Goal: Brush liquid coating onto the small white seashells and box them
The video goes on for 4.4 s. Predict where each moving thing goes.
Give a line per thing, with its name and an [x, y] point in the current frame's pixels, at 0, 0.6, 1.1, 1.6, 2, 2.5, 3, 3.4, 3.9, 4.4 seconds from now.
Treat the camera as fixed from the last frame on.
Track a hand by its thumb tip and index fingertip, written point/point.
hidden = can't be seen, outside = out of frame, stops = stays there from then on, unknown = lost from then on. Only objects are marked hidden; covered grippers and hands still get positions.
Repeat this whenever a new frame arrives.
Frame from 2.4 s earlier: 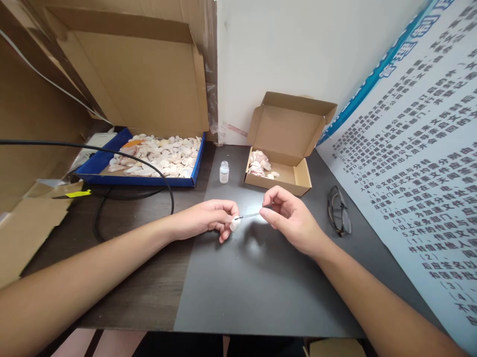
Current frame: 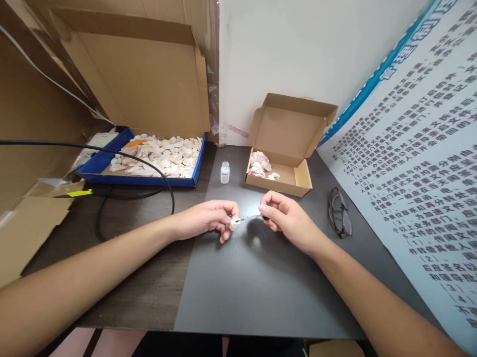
thin brush: [250, 218] [250, 228] [250, 220] [249, 216] [251, 216] [249, 225] [256, 220] [255, 221] [253, 216] [253, 220]

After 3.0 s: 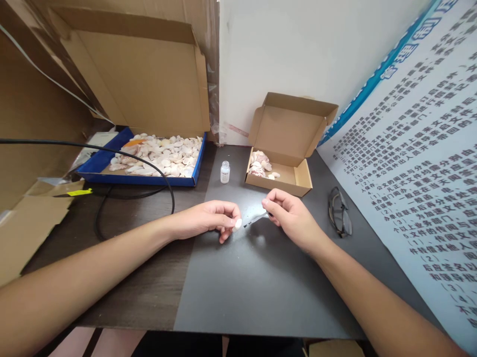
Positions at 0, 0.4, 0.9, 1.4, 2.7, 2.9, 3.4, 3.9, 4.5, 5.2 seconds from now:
left hand: [240, 226]/[235, 228] [239, 226]/[235, 228] [239, 226]/[235, 227] [239, 226]/[235, 227] [237, 226]/[235, 227] [237, 225]/[235, 227] [239, 226]/[235, 227] [239, 226]/[235, 227] [235, 216]/[235, 219] [237, 217]/[235, 220]
right hand: [260, 200]/[269, 210] [258, 202]/[268, 212] [260, 201]/[267, 209] [257, 204]/[267, 212] [256, 202]/[263, 212] [253, 208]/[263, 218] [254, 206]/[263, 216] [254, 207]/[265, 218] [257, 205]/[265, 211] [255, 207]/[264, 212]

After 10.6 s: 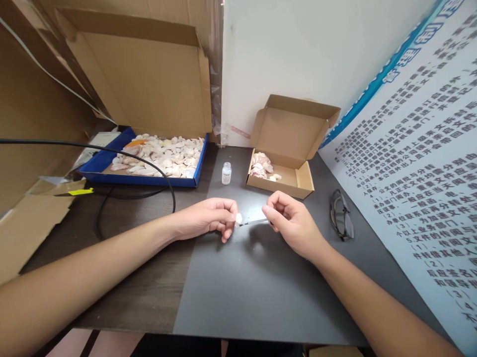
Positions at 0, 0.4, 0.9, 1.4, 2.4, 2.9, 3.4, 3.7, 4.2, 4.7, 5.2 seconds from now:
right hand: [261, 208]/[272, 218] [259, 208]/[270, 218] [259, 210]/[271, 219] [262, 208]/[273, 217] [260, 209]/[272, 218] [260, 212]/[273, 220] [261, 217]/[277, 220] stops

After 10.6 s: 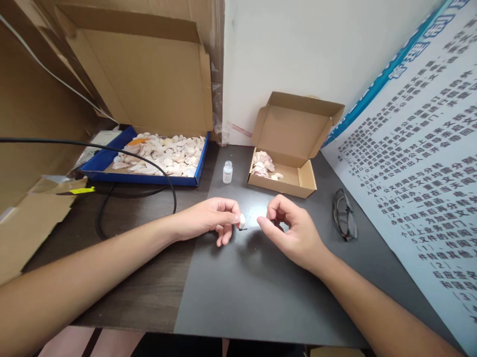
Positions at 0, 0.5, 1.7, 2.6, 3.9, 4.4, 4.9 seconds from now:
right hand: [260, 219]/[277, 222] [260, 220]/[278, 222] [262, 218]/[273, 223] [261, 220]/[274, 224] [260, 228]/[275, 231] stops

